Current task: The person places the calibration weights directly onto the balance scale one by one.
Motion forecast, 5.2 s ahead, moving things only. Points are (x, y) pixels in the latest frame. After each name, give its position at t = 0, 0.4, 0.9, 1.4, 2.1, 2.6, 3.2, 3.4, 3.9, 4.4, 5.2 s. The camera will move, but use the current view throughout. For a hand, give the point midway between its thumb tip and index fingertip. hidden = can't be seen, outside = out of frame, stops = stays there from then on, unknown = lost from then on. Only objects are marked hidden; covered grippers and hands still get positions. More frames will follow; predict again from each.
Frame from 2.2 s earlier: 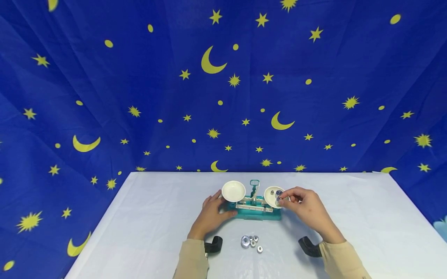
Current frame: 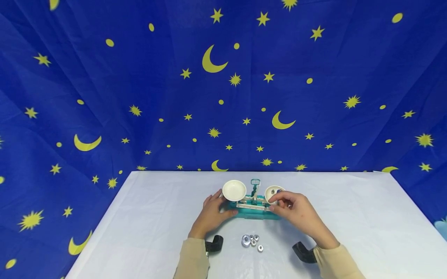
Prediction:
right hand: (268, 207) (263, 210) (256, 220) (251, 232) (253, 234) (253, 236) (254, 238) (254, 238) (254, 238) (255, 236) (256, 234)

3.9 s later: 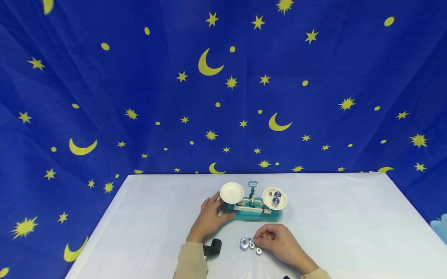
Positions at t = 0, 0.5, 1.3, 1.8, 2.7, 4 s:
small chrome calibration weight: (254, 239) (254, 239) (255, 237) (255, 235) (256, 227) (258, 215)
right hand: (253, 241) (253, 238) (255, 237) (255, 235) (256, 228) (258, 216)

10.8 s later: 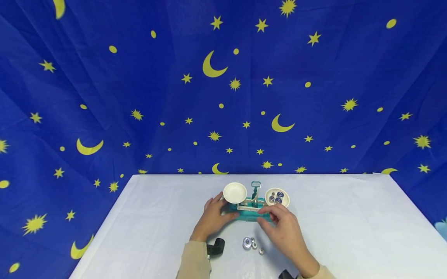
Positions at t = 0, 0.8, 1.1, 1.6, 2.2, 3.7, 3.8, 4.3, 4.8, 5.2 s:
large chrome calibration weight: (247, 243) (247, 243) (247, 243) (247, 243) (247, 243) (246, 244) (246, 244) (246, 242) (246, 238) (245, 232)
right hand: (257, 218) (251, 227) (248, 230) (244, 237) (242, 242) (244, 243) (243, 243) (243, 240) (243, 237) (243, 232)

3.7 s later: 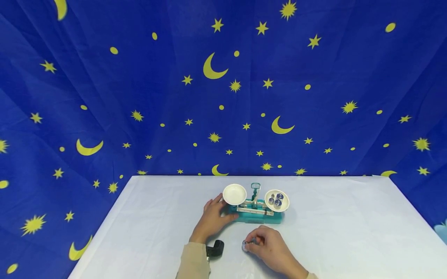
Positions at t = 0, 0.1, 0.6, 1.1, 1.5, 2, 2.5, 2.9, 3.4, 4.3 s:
large chrome calibration weight: (246, 246) (246, 245) (245, 243) (245, 239) (245, 234) (243, 228) (241, 221) (239, 216) (238, 210) (233, 201)
right hand: (243, 245) (243, 244) (243, 242) (243, 238) (243, 234) (241, 228) (240, 222) (238, 217) (236, 210) (230, 199)

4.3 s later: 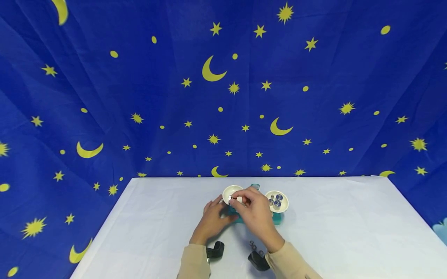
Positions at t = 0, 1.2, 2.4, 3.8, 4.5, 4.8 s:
right hand: (229, 200) (226, 192) (226, 191) (246, 207) (249, 222) (250, 227)

